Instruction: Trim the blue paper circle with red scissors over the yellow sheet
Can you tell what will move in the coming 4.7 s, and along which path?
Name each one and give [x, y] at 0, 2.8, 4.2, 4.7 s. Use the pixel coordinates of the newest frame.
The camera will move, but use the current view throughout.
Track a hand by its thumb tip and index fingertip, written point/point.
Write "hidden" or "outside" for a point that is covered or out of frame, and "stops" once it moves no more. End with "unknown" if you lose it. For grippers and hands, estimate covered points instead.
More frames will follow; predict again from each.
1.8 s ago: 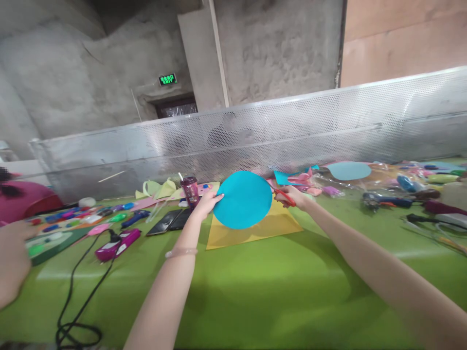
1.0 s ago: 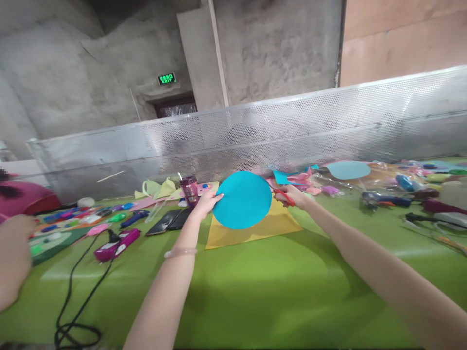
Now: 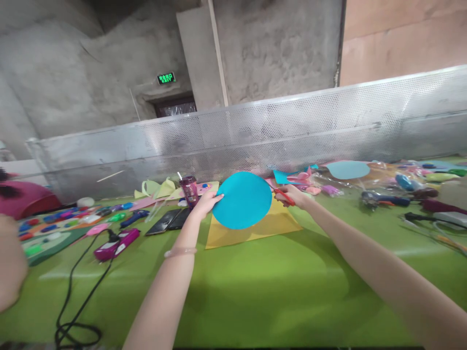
blue paper circle: [242, 200] [223, 172] [203, 135] [239, 192]
red scissors: [282, 195] [302, 209] stops
yellow sheet: [254, 230] [245, 223] [182, 336] [238, 239]
left hand: [226, 195]/[228, 193] [208, 183]/[205, 183] [169, 144]/[175, 144] [220, 195]/[222, 193]
right hand: [277, 198]/[277, 199] [276, 205]/[274, 204] [183, 295]/[178, 297] [274, 208]/[276, 205]

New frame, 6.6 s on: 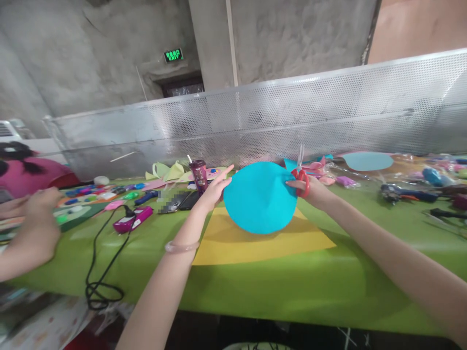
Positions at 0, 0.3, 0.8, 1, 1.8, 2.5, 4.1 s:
blue paper circle: [260, 198] [270, 200] [244, 192] [244, 196] [247, 215] stops
red scissors: [301, 177] [296, 183] [289, 193] [292, 189] [289, 197] [291, 199] [292, 200]
left hand: [233, 181]/[236, 168] [238, 198]/[248, 184] [230, 178]/[232, 179] unknown

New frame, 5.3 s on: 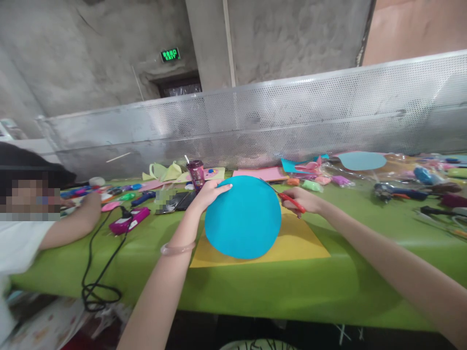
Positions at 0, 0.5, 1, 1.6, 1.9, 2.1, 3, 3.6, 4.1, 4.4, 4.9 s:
right hand: [285, 205]/[289, 205] [284, 205]/[290, 205] [284, 205]/[290, 205] [286, 207]/[287, 206] [284, 207]/[286, 206] [281, 206]/[286, 206] [281, 198]/[288, 198] [283, 194]/[291, 198] [280, 199]/[288, 203] stops

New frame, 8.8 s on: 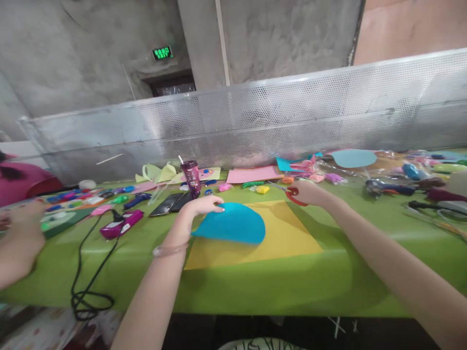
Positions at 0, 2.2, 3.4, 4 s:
blue paper circle: [232, 224] hidden [255, 190] [249, 188]
red scissors: [293, 193] [291, 191] [280, 176] [282, 180]
yellow sheet: [259, 243] hidden [254, 220] [254, 220]
right hand: [288, 191]/[292, 195] [289, 190]/[293, 194] [270, 179]/[272, 179] [276, 182]/[280, 184]

